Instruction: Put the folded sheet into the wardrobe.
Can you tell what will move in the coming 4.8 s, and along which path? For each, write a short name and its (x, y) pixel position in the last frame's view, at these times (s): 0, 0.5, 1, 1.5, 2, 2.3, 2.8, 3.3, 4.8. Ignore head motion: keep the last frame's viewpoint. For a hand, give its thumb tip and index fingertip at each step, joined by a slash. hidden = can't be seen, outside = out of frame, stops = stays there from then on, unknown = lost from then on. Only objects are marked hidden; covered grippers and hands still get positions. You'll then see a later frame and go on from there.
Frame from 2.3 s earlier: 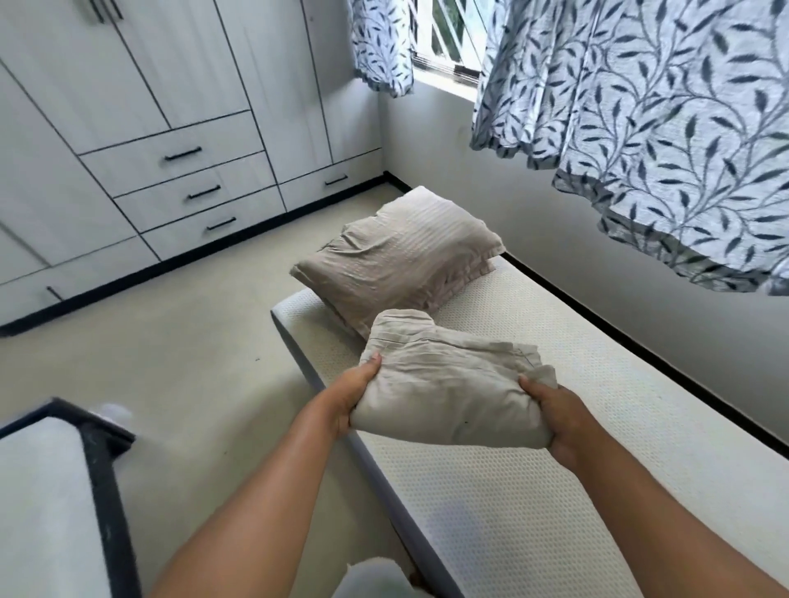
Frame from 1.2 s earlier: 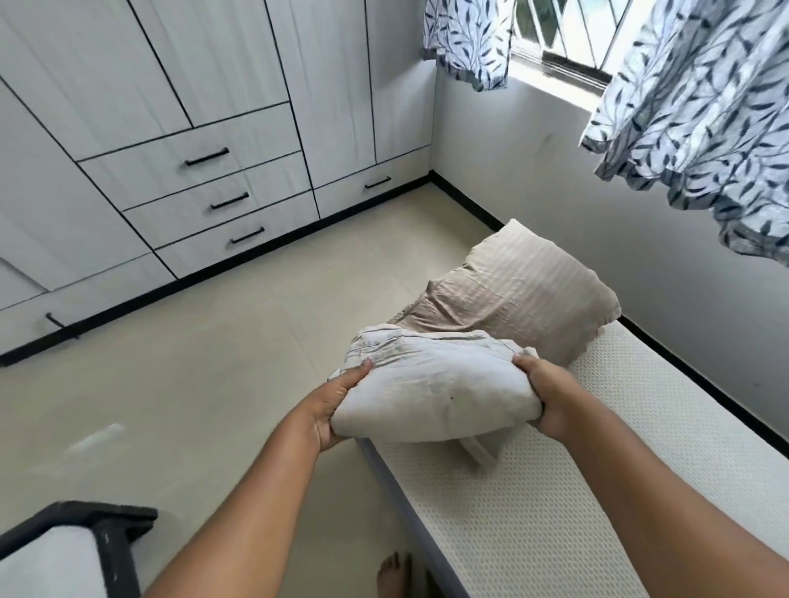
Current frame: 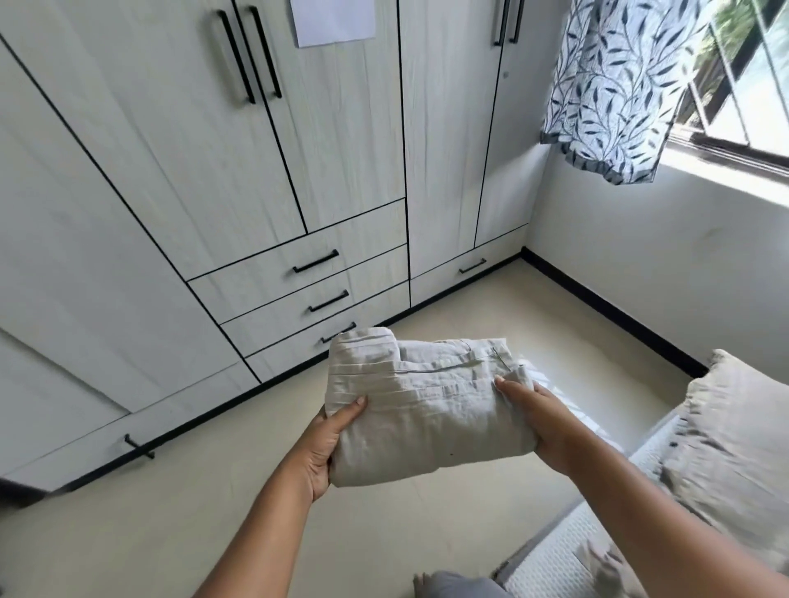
folded beige sheet: (428, 408) (439, 309) (471, 183) (479, 74) (494, 69) (500, 85) (540, 93) (555, 73) (527, 30)
wardrobe door with black handle: (518, 123) (518, 123) (518, 123) (518, 123) outside outside outside outside (631, 35)
left hand: (372, 401)/(370, 399) (406, 283)/(404, 291) (455, 155)/(449, 158) (470, 53)/(459, 48) (500, 39)/(491, 31) (523, 50)/(509, 43) (565, 44)/(555, 38) (590, 36)/(577, 29) (553, 38)/(556, 13)
right hand: (496, 384)/(489, 385) (494, 286)/(490, 291) (518, 162)/(518, 160) (529, 38)/(531, 35) outside/(519, 5) outside/(528, 8) (580, 2)/(585, 4) (651, 8)/outside outside/(543, 7)

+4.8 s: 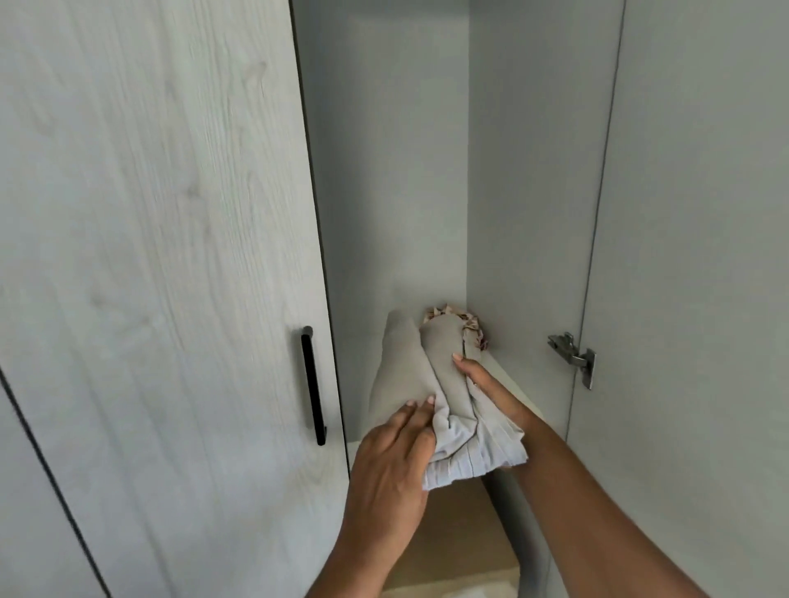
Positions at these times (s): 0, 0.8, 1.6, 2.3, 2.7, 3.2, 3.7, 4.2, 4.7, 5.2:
folded beige sheet: (438, 395) (374, 357) (378, 341) (377, 350) (377, 350) (377, 350) (377, 350) (377, 350) (377, 350) hidden
pink floral sheet: (462, 321) (462, 321) (450, 330) (455, 333) (431, 357) (492, 460) outside outside outside outside
wardrobe door with black handle: (697, 296) (697, 296) (697, 296) (697, 296) (697, 296) (697, 296) (697, 296) outside (596, 398) (459, 303)
left hand: (435, 474)/(441, 421) (403, 409)/(390, 370) (418, 372)/(395, 356) (427, 364)/(414, 370) (433, 342)/(445, 350) (496, 479)/(493, 443) outside outside outside outside/(215, 596)
right hand: (440, 366)/(418, 395) (395, 368)/(395, 362) (420, 357)/(446, 329) (457, 342)/(462, 338) (446, 415)/(451, 371) outside/(509, 480) outside outside outside (424, 512)/(438, 470)

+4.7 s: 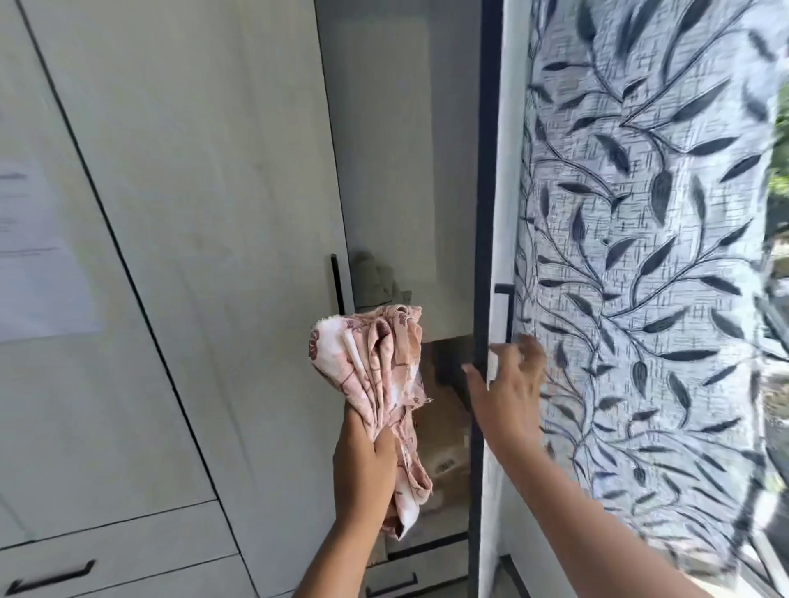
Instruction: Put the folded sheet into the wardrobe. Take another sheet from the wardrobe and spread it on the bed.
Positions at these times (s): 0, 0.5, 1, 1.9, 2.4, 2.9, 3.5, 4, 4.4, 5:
pink floral sheet: (380, 395) (327, 368) (334, 350) (343, 349) (206, 579) hidden hidden hidden hidden hidden
wardrobe door with black handle: (499, 271) (425, 230) (405, 226) (422, 260) (394, 424) stops
left hand: (383, 424)/(364, 391) (333, 394)/(317, 364) (332, 367)/(316, 344) (335, 363)/(321, 342) (161, 573)/(172, 552) unknown
right hand: (468, 367)/(489, 353) (413, 332)/(420, 316) (375, 342)/(388, 304) (355, 327)/(382, 297) (201, 535)/(178, 531) unknown

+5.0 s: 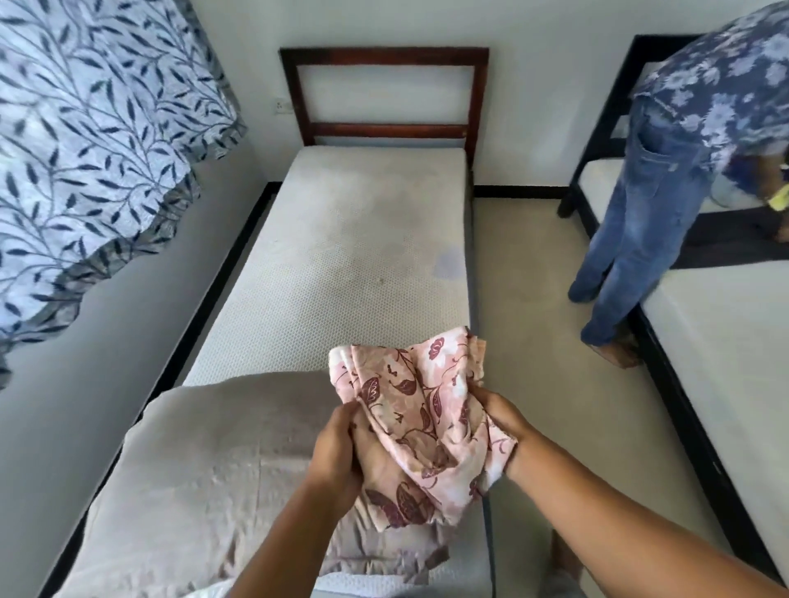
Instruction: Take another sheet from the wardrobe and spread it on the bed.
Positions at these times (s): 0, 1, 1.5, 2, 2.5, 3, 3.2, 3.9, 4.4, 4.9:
pink floral sheet: (419, 425) (507, 340) (456, 246) (432, 188) (423, 152) (398, 163) (409, 157) (391, 120) (393, 93) (376, 115)
left hand: (363, 408)/(384, 411) (503, 315)/(465, 334) (437, 240)/(435, 244) (404, 163)/(400, 161) (403, 143)/(401, 149) (361, 205)/(361, 195) (349, 178)/(353, 166) (346, 66)/(359, 58) (373, 30)/(354, 59) (328, 52)/(318, 73)
right hand: (453, 377)/(429, 394) (509, 325)/(498, 335) (468, 235)/(457, 240) (429, 181)/(424, 172) (404, 136)/(402, 135) (381, 122)/(383, 132) (415, 142)/(410, 148) (357, 108)/(361, 116) (363, 96)/(372, 112) (365, 127)/(372, 130)

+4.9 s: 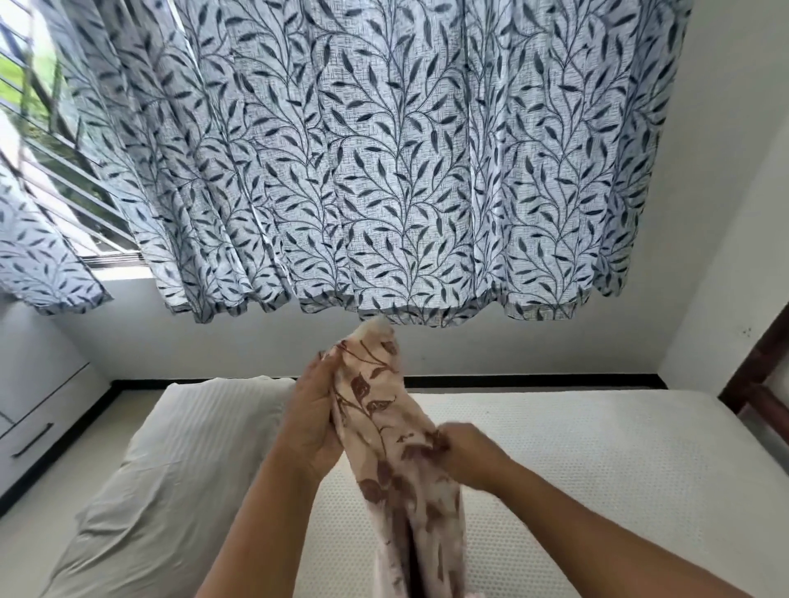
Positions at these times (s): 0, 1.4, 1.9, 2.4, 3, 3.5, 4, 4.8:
pink floral sheet: (401, 462) (389, 372) (422, 344) (434, 416) (431, 417) (430, 409) (477, 439) (459, 483)
left hand: (344, 351)/(362, 354) (328, 264)/(336, 293) (386, 322)/(399, 307) (440, 348)/(410, 281) (364, 299)/(417, 311) (381, 310)/(410, 328) (436, 337)/(463, 362) (420, 377)/(450, 394)
right hand: (420, 454)/(425, 467) (474, 187)/(452, 222) (471, 84)/(421, 115) (419, 249)/(403, 273) (419, 328)/(432, 321) (510, 272)/(494, 290) (470, 274)/(473, 274) (453, 369)/(462, 386)

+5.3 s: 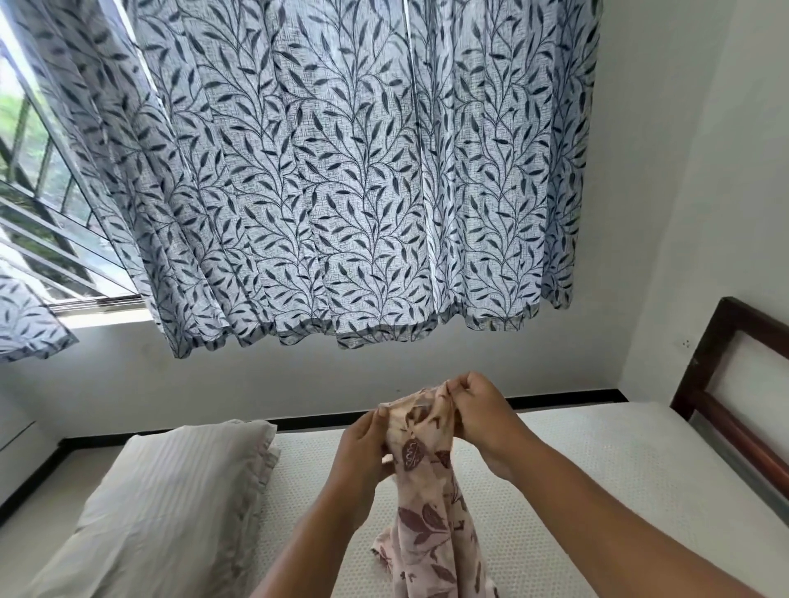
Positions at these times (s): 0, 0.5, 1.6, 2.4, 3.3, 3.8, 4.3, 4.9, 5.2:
pink floral sheet: (429, 499) (427, 529) (440, 460) (207, 390) (232, 393) (264, 406) (296, 419) (359, 441) (327, 457)
left hand: (384, 408)/(409, 415) (358, 488)/(356, 446) (404, 354)/(406, 346) (160, 293)/(171, 237) (43, 147)/(35, 177) unknown
right hand: (451, 382)/(443, 395) (507, 433)/(513, 425) (421, 343)/(434, 334) (208, 227)/(177, 231) (306, 319)/(327, 318) unknown

